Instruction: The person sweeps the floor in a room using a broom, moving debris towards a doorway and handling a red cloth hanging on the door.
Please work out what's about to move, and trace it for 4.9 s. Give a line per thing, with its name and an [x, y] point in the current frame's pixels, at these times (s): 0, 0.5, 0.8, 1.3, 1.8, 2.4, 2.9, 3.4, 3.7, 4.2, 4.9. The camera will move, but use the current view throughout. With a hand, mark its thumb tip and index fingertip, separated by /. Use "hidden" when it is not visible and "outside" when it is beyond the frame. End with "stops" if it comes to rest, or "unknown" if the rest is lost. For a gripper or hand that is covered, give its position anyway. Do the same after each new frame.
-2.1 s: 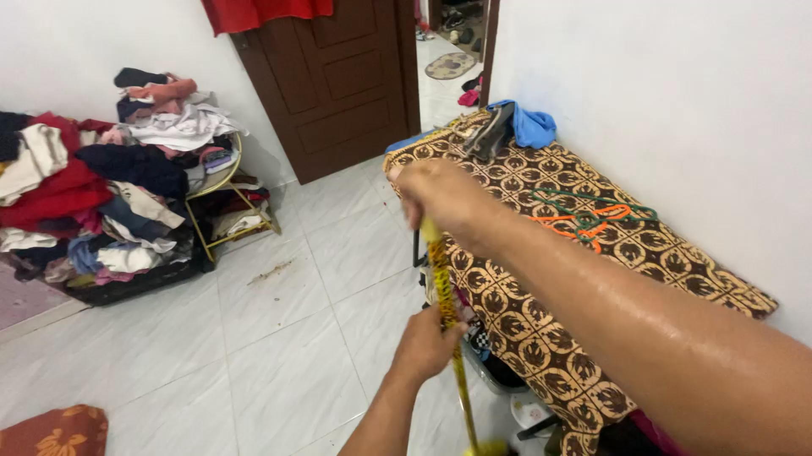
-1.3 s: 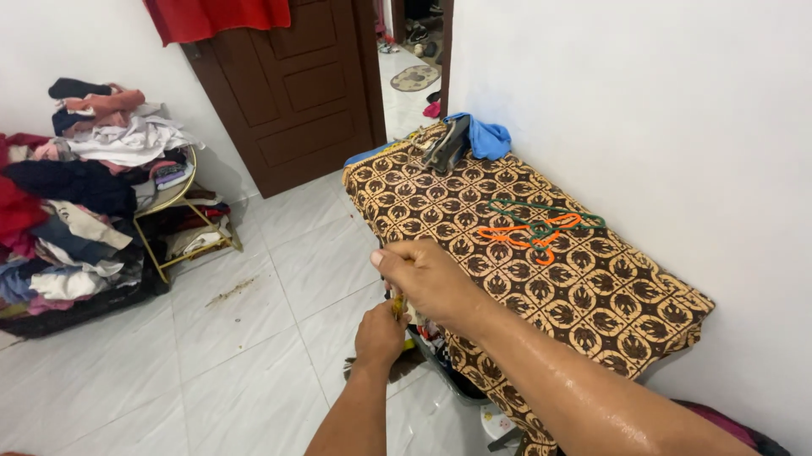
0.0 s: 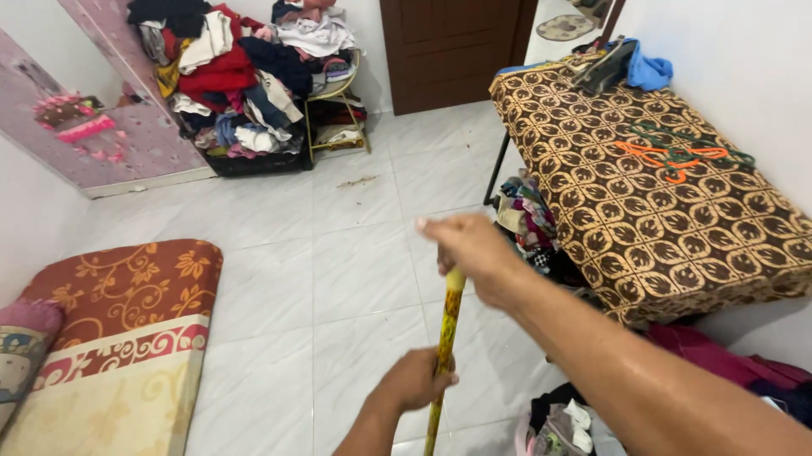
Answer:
yellow leopard-print broom: [443, 361] [453, 295] [503, 277] [473, 299] [487, 251] [492, 202] [503, 88] [544, 98] [525, 79] [502, 55] [412, 270]
left hand: [455, 383]/[448, 376] [467, 290]/[457, 289] [515, 286]/[503, 271] [476, 316]/[471, 311] [495, 263]/[487, 261] [499, 225]/[487, 226] [507, 117]/[498, 117] [553, 122]/[539, 127] [528, 109]/[520, 112] [505, 82]/[492, 88] [421, 293]/[402, 293]
right hand: [425, 223]/[442, 250] [411, 222]/[460, 257] [497, 86]/[517, 137] [463, 209]/[495, 244] [484, 127]/[510, 174] [471, 76]/[497, 107] outside/[527, 23] outside/[559, 0] outside/[546, 11] outside [379, 182]/[403, 192]

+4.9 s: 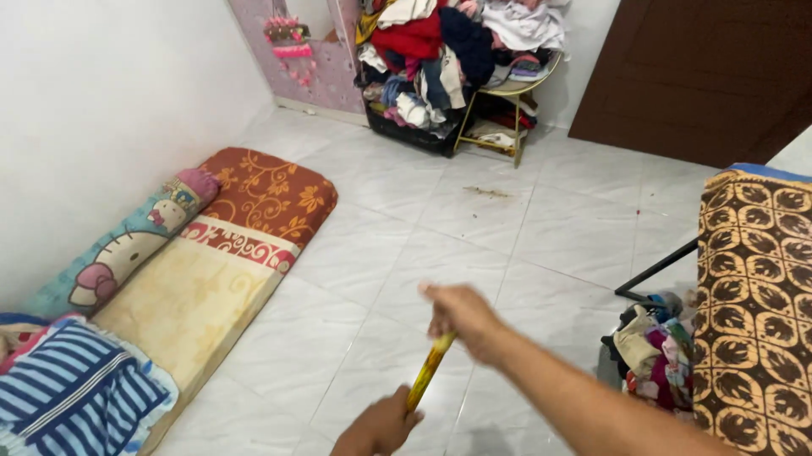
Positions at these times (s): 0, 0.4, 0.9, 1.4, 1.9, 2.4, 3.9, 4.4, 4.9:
yellow leopard-print broom: [414, 398] [467, 295] [428, 274] [327, 329] [231, 344] [208, 434] [176, 450] [245, 281] [216, 222]
left hand: [421, 415]/[408, 393] [481, 306]/[466, 295] [460, 287]/[449, 268] [377, 331]/[368, 320] [295, 337]/[283, 328] [258, 427]/[246, 414] outside/[207, 449] [290, 294]/[286, 289] [271, 240]/[265, 242]
right hand: [426, 285]/[445, 315] [454, 182]/[488, 232] [393, 133]/[418, 201] [266, 183]/[303, 252] [154, 172]/[189, 221] [195, 312]/[191, 343] [173, 350]/[179, 370] [187, 194]/[219, 231] [120, 101]/[164, 145]

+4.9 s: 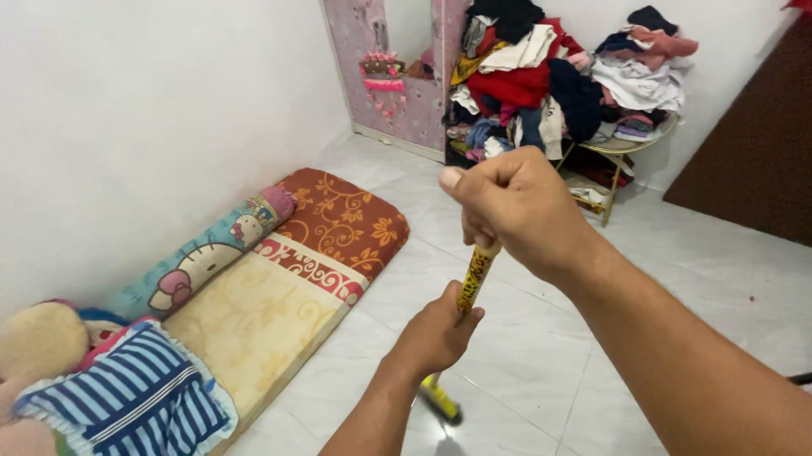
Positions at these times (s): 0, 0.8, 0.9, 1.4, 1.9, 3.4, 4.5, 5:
yellow leopard-print broom: [464, 301] [384, 302] [398, 284] [405, 226] [354, 288] [452, 163] [487, 153] [496, 165]
left hand: [480, 313]/[462, 310] [403, 324]/[394, 314] [422, 307]/[416, 297] [439, 252]/[428, 254] [370, 309]/[359, 306] [458, 197]/[463, 191] [500, 193]/[512, 187] [515, 205]/[507, 209]
right hand: [451, 180]/[488, 233] [391, 210]/[406, 246] [394, 190]/[413, 231] [386, 118]/[400, 159] [392, 208]/[398, 227] [488, 95]/[478, 120] [509, 72]/[498, 106] [585, 44]/[570, 76]

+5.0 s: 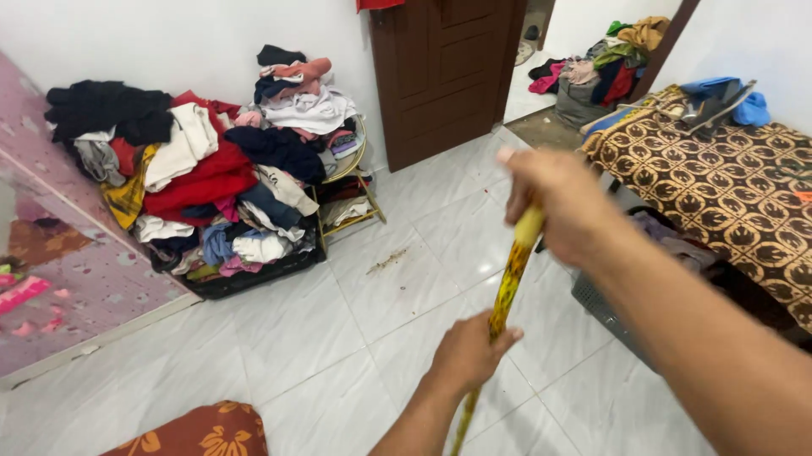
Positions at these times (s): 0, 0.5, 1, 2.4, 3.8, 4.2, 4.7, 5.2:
yellow leopard-print broom: [495, 327] [504, 302] [527, 314] [524, 315] [635, 239] [638, 175] [596, 206] [573, 150]
left hand: [522, 332]/[500, 336] [519, 309]/[504, 312] [546, 323]/[513, 340] [534, 321]/[508, 327] [621, 258]/[603, 260] [635, 205]/[616, 210] [602, 237]/[584, 245] [575, 175]/[560, 180]
right hand: [506, 152]/[524, 193] [495, 211]/[531, 257] [539, 109]/[559, 161] [521, 244]/[569, 280] [688, 183]/[687, 177] [683, 116]/[715, 96] [599, 150]/[610, 135] [600, 104]/[611, 91]

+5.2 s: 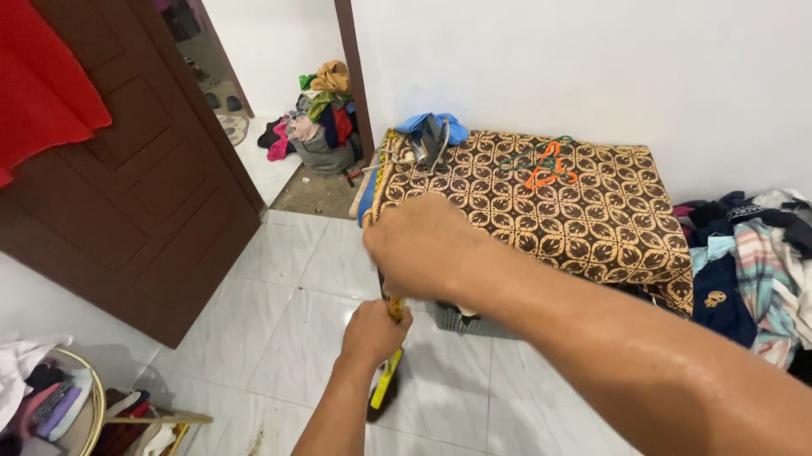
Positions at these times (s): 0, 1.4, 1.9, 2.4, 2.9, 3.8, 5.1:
yellow leopard-print broom: [395, 313] [375, 192] [354, 188] [352, 145] [329, 182] [331, 171] [325, 208]
left hand: [408, 312]/[395, 321] [388, 209]/[377, 218] [363, 200]/[356, 217] [361, 158]/[354, 178] [342, 186]/[341, 209] [342, 176]/[338, 197] [335, 214]/[336, 223]
right hand: [397, 282]/[397, 256] [367, 140]/[370, 117] [341, 143]/[336, 125] [276, 49]/[299, 73] [245, 145]/[283, 153] [250, 115]/[278, 120] [266, 195]/[292, 181]

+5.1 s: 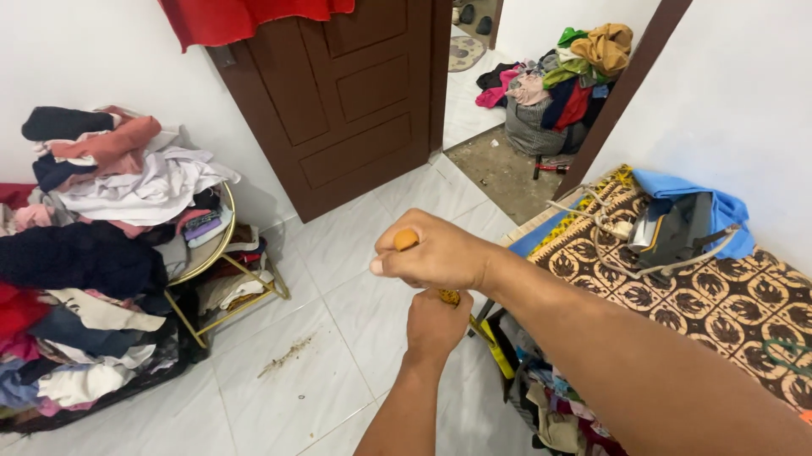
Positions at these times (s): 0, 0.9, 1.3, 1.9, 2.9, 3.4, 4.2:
yellow leopard-print broom: [450, 298] [416, 394] [508, 412] outside [420, 425] [371, 361] [409, 330]
left hand: [463, 290]/[459, 296] [466, 368]/[459, 362] [539, 384]/[529, 356] outside/[624, 448] [474, 359]/[481, 322] [417, 345]/[416, 339] [435, 313]/[435, 311]
right hand: [376, 266]/[422, 268] [281, 411]/[377, 400] outside outside [306, 355]/[355, 392] [234, 305]/[283, 337] [375, 243]/[393, 262]

